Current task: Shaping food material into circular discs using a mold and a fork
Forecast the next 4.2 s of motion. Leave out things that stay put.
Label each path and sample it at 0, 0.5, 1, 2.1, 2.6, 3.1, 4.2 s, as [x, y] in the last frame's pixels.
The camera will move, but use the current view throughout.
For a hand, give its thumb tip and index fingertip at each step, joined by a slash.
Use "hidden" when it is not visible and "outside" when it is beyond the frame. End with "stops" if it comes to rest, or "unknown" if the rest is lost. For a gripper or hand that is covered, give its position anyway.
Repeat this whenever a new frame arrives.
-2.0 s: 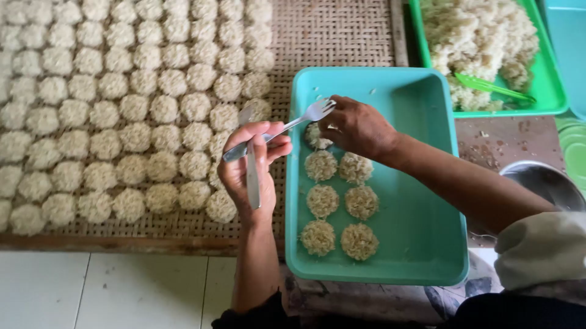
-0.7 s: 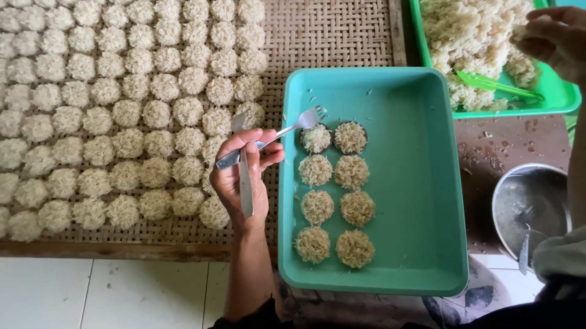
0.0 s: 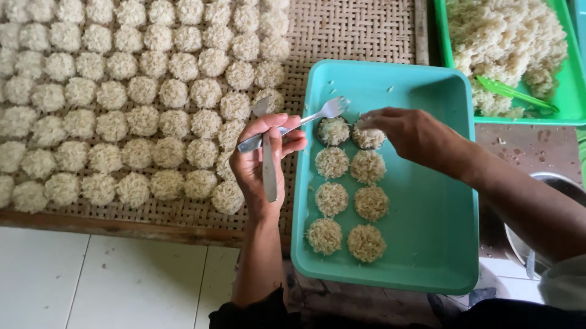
metal fork: [293, 125] [292, 127] [295, 131] [340, 135] [334, 131] [332, 134] [324, 134]
metal fork: [266, 151] [268, 150] [286, 153] [448, 125] [452, 119] [440, 125] [431, 135]
left hand: [272, 128]/[281, 118] [274, 129]/[285, 119] [291, 131]/[300, 121] [330, 131]/[340, 126] [321, 127]/[331, 121] [323, 130]/[334, 127] [317, 132]/[322, 126]
right hand: [381, 130]/[362, 130] [377, 124]/[373, 127] [376, 134]/[369, 127] [462, 115]/[468, 97] [470, 110]/[466, 99] [459, 116]/[451, 109] [441, 134]/[441, 127]

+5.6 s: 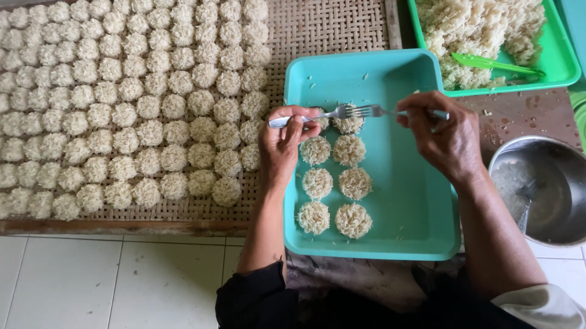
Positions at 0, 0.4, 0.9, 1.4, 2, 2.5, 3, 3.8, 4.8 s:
metal fork: [309, 118] [312, 121] [286, 120] [289, 124] [302, 121] [299, 123] [310, 124] [271, 121] [264, 129]
metal fork: [398, 112] [404, 111] [393, 109] [379, 114] [396, 105] [405, 109] [391, 112] [389, 108] [345, 97]
left hand: [301, 118]/[307, 112] [303, 119]/[311, 115] [275, 120]/[279, 114] [281, 123]/[288, 116] [294, 122]/[300, 117] [289, 122]/[295, 116] [302, 123]/[309, 118] [261, 123]/[265, 115] [255, 128]/[260, 122]
right hand: [412, 116]/[404, 109] [415, 112]/[408, 104] [405, 108]/[399, 103] [390, 116]/[381, 108] [405, 108]/[400, 101] [417, 108]/[410, 105] [397, 116]/[393, 107] [393, 109]/[392, 101] [350, 93]/[343, 91]

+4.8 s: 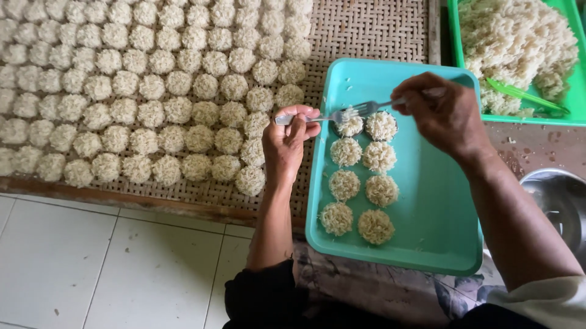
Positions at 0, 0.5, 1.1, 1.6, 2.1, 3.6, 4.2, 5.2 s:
metal fork: [398, 101] [384, 109] [396, 104] [402, 110] [393, 113] [402, 104] [395, 113] [397, 116]
right hand: [405, 98]/[398, 95] [396, 103]/[385, 103] [401, 104]/[398, 98] [407, 112]/[404, 106] [399, 115]/[392, 112] [411, 99]/[406, 94] [396, 113]/[392, 106] [403, 115]/[401, 110]

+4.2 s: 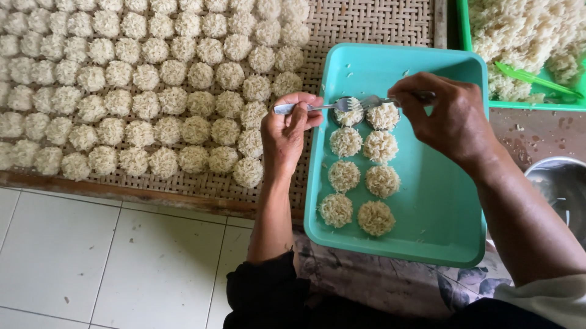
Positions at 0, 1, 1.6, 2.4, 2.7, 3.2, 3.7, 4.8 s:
metal fork: [313, 108] [306, 109] [296, 105] [300, 108] [301, 103] [304, 108] [303, 112] [308, 106]
metal fork: [396, 99] [399, 101] [392, 100] [391, 94] [384, 93] [398, 101] [394, 106] [399, 97]
left hand: [306, 106]/[312, 99] [299, 105]/[303, 99] [285, 101]/[290, 94] [293, 105]/[298, 99] [291, 100]/[299, 93] [295, 106]/[300, 98] [296, 108]/[302, 101] [301, 103]/[306, 97]
right hand: [398, 98]/[394, 91] [405, 100]/[403, 95] [398, 98]/[395, 94] [396, 95]/[395, 88] [391, 92]/[386, 88] [406, 101]/[401, 97] [398, 105]/[394, 101] [414, 93]/[406, 91]

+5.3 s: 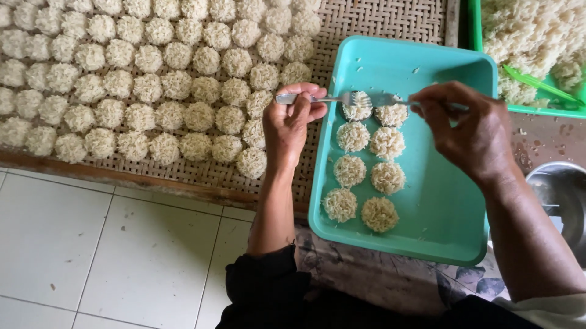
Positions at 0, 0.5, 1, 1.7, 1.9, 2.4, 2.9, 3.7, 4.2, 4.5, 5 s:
metal fork: [317, 100] [307, 95] [304, 93] [305, 94] [309, 94] [320, 96] [317, 97] [309, 95] [312, 97] [326, 99] [341, 99]
metal fork: [415, 104] [395, 106] [392, 109] [381, 82] [396, 81] [414, 91] [400, 96] [400, 94] [404, 95] [449, 88] [450, 104]
left hand: [309, 95]/[315, 89] [297, 92]/[301, 84] [294, 91]/[298, 84] [295, 92]/[299, 85] [299, 93]/[304, 85] [315, 94]/[319, 87] [312, 95]/[317, 90] [300, 91]/[305, 83] [306, 95]/[311, 89] [317, 95]/[322, 88] [333, 94]/[338, 84]
right hand: [420, 103]/[418, 97] [401, 110]/[395, 103] [400, 110]/[393, 105] [391, 80]/[382, 77] [404, 78]/[397, 76] [420, 88]/[415, 84] [409, 96]/[402, 93] [410, 93]/[400, 90] [416, 94]/[405, 90] [452, 88]/[456, 77] [459, 106]/[452, 101]

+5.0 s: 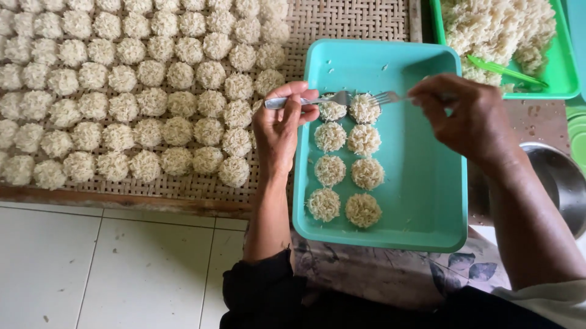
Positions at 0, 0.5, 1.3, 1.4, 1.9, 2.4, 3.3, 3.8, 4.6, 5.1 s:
metal fork: [308, 101] [305, 114] [246, 82] [245, 82] [245, 82] [252, 81] [264, 82] [262, 82] [271, 83] [278, 82]
metal fork: [412, 97] [342, 98] [224, 99] [223, 99] [226, 98] [231, 97] [243, 94] [242, 94] [249, 94] [251, 96]
dark ring mold: [331, 108] [328, 104] [324, 99] [325, 98] [326, 93] [326, 68] stops
dark ring mold: [364, 109] [364, 109] [364, 109] [364, 109] [364, 109] [364, 109] [357, 97] [349, 95] [365, 70] [362, 56]
left hand: [299, 96]/[304, 86] [336, 121]/[335, 118] [232, 82]/[240, 72] [231, 81]/[239, 72] [234, 79]/[241, 70] [240, 78]/[248, 70] [253, 80]/[261, 70] [251, 79]/[260, 70] [260, 81]/[268, 72] [266, 82]/[268, 72]
right hand: [420, 98]/[414, 94] [337, 110]/[309, 113] [334, 111]/[313, 86] [335, 111]/[317, 86] [338, 106]/[313, 79] [339, 79]/[316, 51] [340, 108]/[350, 72] [340, 108]/[345, 70] [370, 62]/[386, 47] [436, 6]/[443, 15]

